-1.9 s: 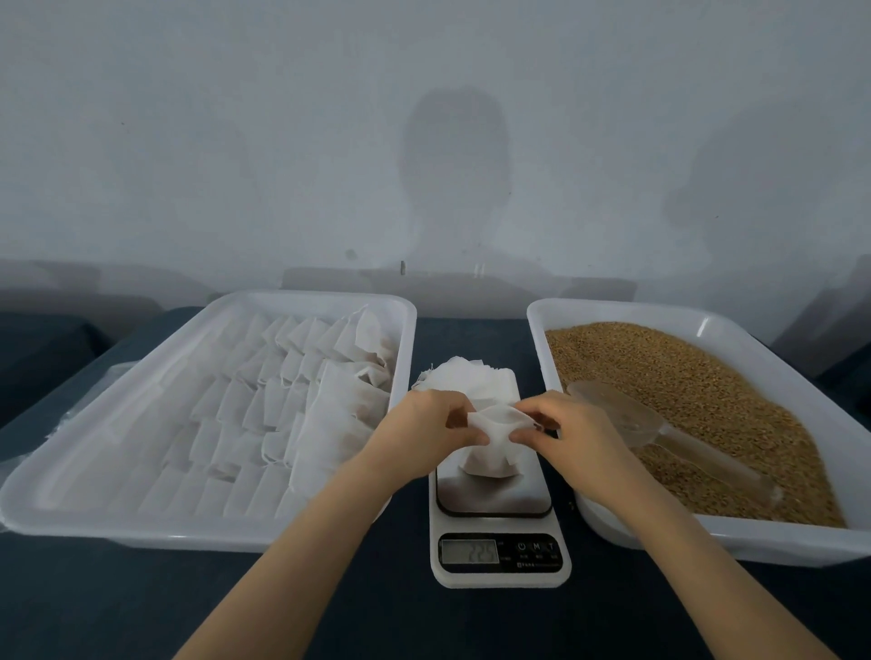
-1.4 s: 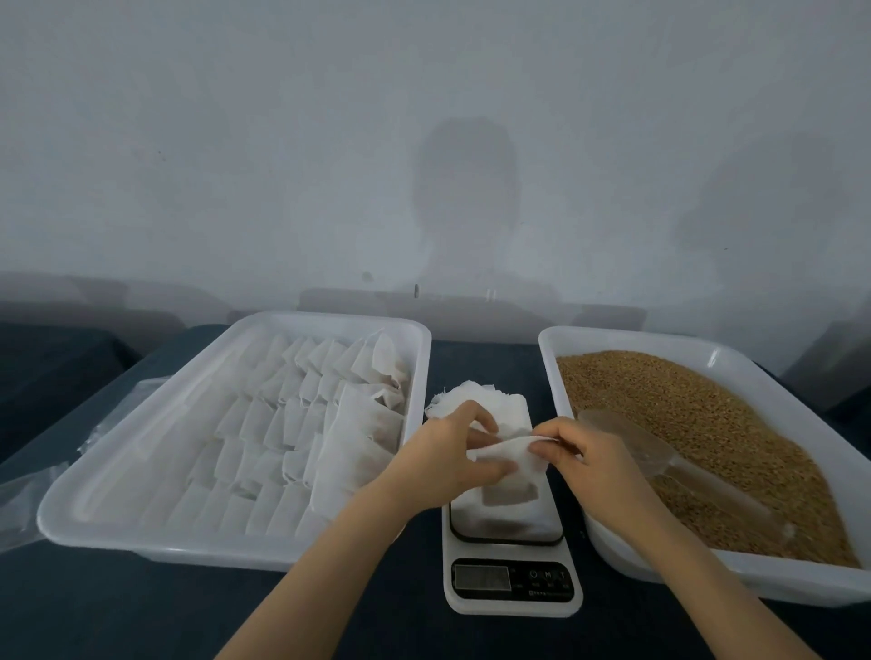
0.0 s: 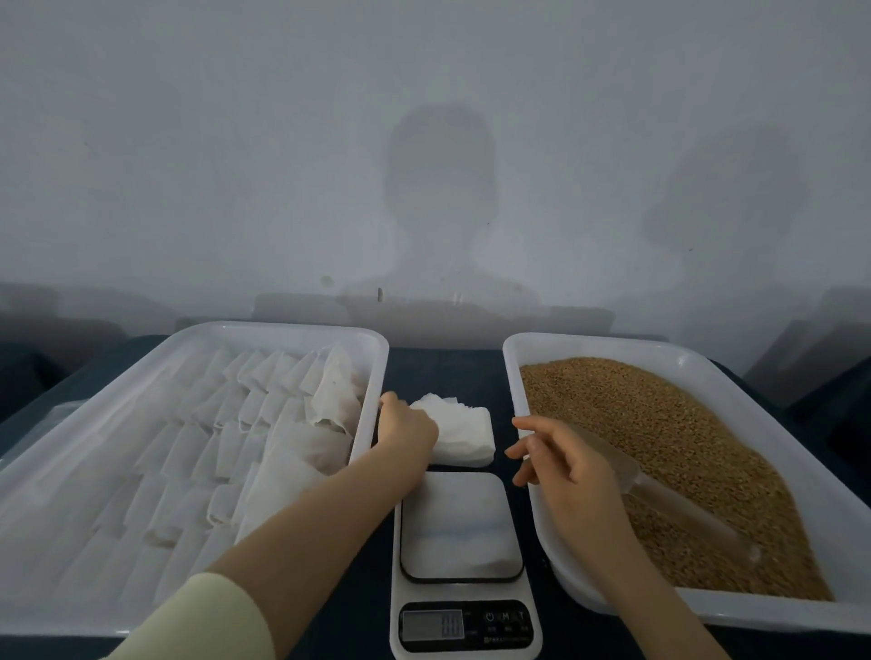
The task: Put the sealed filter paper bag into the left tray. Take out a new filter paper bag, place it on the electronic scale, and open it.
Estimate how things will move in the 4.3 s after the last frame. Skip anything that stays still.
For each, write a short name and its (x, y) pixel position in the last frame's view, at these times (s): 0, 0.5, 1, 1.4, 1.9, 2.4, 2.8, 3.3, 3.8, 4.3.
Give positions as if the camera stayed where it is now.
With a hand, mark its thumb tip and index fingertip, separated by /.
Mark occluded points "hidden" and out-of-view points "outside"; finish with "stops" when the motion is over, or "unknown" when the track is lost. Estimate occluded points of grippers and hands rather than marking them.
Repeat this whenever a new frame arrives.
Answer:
white filter paper bag: (453, 423) (456, 423) (444, 372) (443, 419) (450, 476) (456, 470) (453, 464) (463, 463) (470, 462) (467, 488)
left hand: (402, 450)/(406, 433) (412, 448)/(421, 436) (412, 382)/(418, 376) (433, 389)/(430, 383) (474, 453)/(466, 427) (479, 456)/(468, 421) (473, 466)/(472, 415) (470, 434)/(459, 394) (442, 414)/(440, 437) (505, 505)/(499, 429)
right hand: (530, 439)/(511, 424) (534, 439)/(513, 424) (534, 442)/(512, 429) (503, 447)/(491, 427) (477, 471)/(467, 453) (488, 460)/(482, 451) (491, 482)/(473, 473) (502, 464)/(498, 482) (507, 456)/(494, 472) (485, 478)/(481, 485)

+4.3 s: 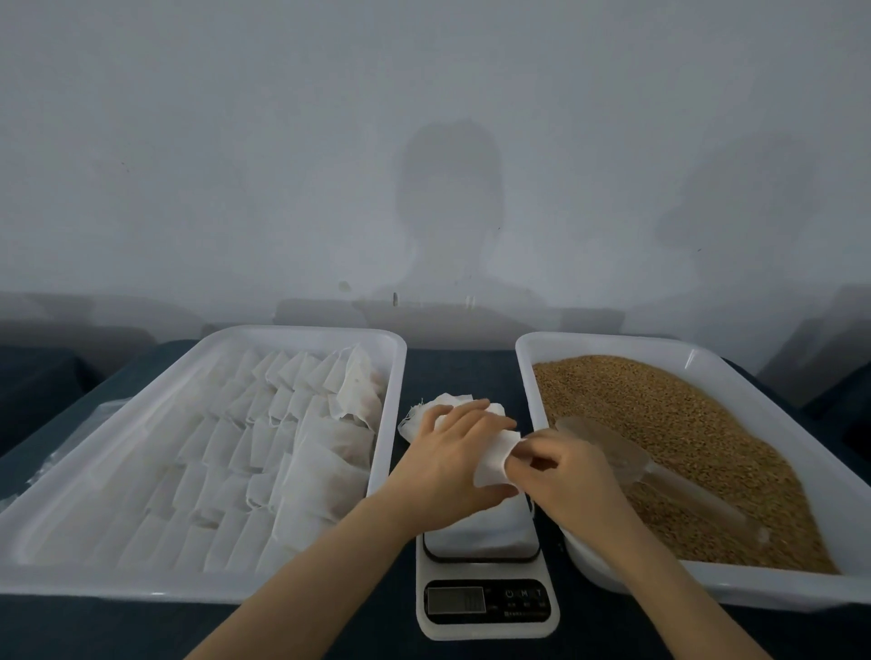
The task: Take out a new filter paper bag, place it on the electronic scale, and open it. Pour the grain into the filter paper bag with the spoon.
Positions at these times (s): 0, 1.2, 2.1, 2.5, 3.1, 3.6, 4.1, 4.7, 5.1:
white filter paper bag: (490, 457) (488, 472) stops
clear plastic scoop: (644, 469) (697, 435) (656, 432) (672, 445) (651, 425) (610, 428) (608, 439) (596, 432) (592, 424)
left hand: (522, 488)/(514, 418) (507, 474)/(508, 429) (507, 480)/(506, 437) (506, 484)/(507, 436) (505, 489)/(505, 434) (511, 485)/(509, 434) (516, 483)/(509, 441) (520, 490)/(507, 439) (523, 490)/(507, 435)
right hand: (503, 462)/(499, 468) (716, 440)/(692, 434) (666, 448)/(658, 423) (692, 465)/(672, 433) (678, 454)/(649, 415) (639, 442)/(605, 406) (631, 446)/(595, 409) (610, 423)/(574, 394) (599, 411)/(563, 392)

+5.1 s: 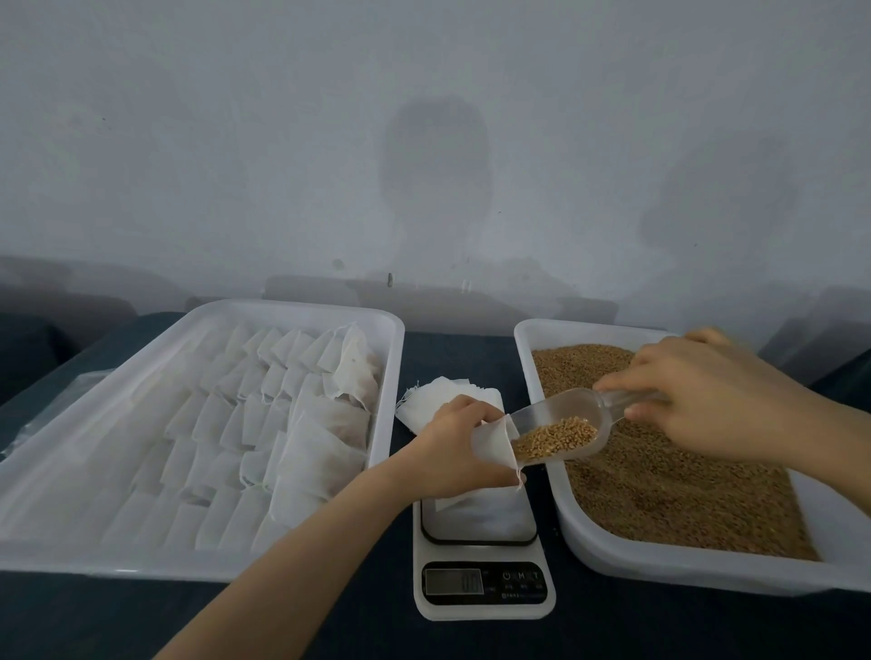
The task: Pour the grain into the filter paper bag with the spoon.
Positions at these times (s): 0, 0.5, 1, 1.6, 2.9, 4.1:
clear plastic scoop: (599, 411) (562, 377) (567, 368) (716, 455) (697, 456) (599, 396)
left hand: (524, 475)/(508, 419) (520, 461)/(499, 416) (505, 458)/(490, 424) (508, 459)/(494, 423) (510, 461)/(495, 422) (515, 467)/(505, 419)
right hand: (606, 398)/(571, 377) (573, 350)/(569, 365) (611, 357)/(570, 346) (785, 478)/(720, 441) (720, 475)/(697, 435) (612, 381)/(581, 361)

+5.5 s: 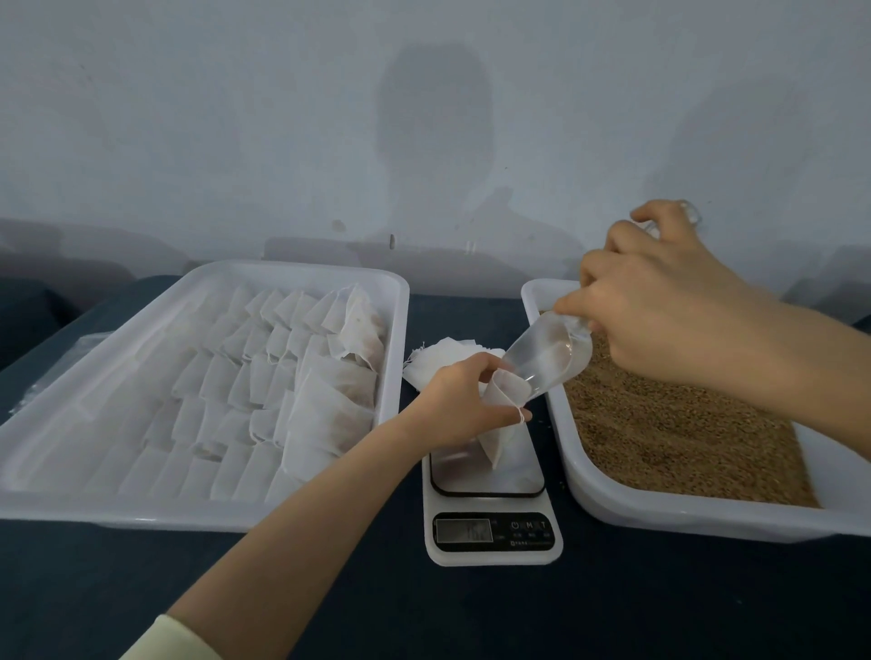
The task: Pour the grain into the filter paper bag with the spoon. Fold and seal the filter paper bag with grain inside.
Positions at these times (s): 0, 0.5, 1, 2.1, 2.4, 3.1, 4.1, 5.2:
clear plastic scoop: (574, 332) (583, 332) (717, 397) (677, 444) (679, 444) (708, 427) (612, 345) (648, 417)
right hand: (624, 308)/(578, 316) (621, 319)/(576, 314) (773, 408)/(716, 376) (688, 449)/(663, 419) (695, 451)/(668, 425) (746, 440)/(710, 403) (635, 342)/(604, 324) (628, 395)/(626, 368)

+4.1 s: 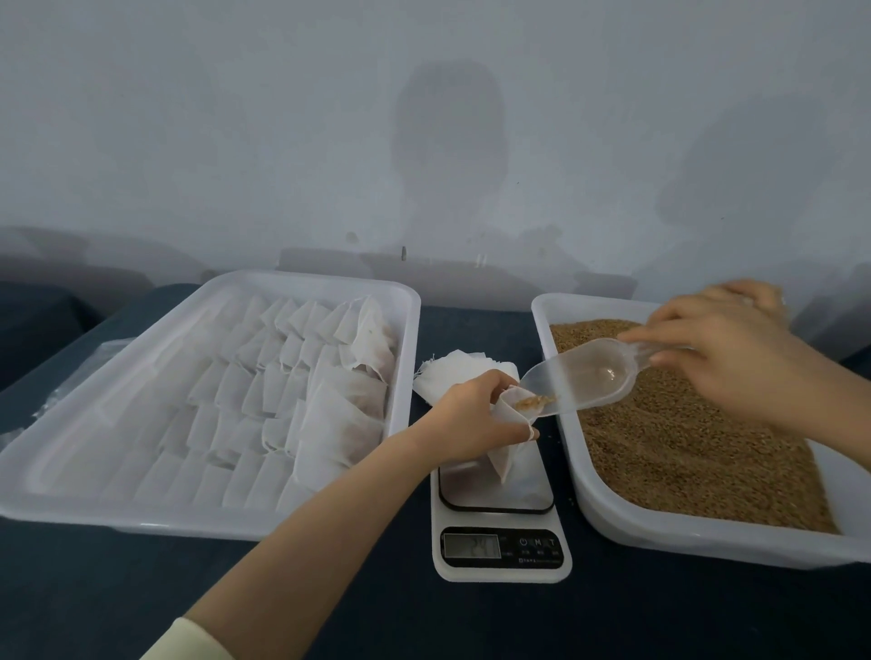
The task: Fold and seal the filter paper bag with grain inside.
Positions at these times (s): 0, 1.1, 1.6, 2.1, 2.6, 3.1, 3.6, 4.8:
clear plastic scoop: (623, 363) (660, 436) (678, 444) stops
left hand: (535, 428)/(520, 389) (535, 429)/(517, 392) (530, 443)/(519, 398) (498, 403)/(498, 395) (474, 422)/(479, 411) (472, 412)/(473, 398) (473, 417)/(471, 398) (482, 403)/(468, 411)
right hand: (646, 360)/(615, 341) (639, 413)/(637, 386) (506, 416)/(506, 421) (540, 403)/(530, 383) (529, 423)/(521, 408) (533, 420)/(525, 407) (534, 420)/(524, 406) (549, 403)/(536, 392)

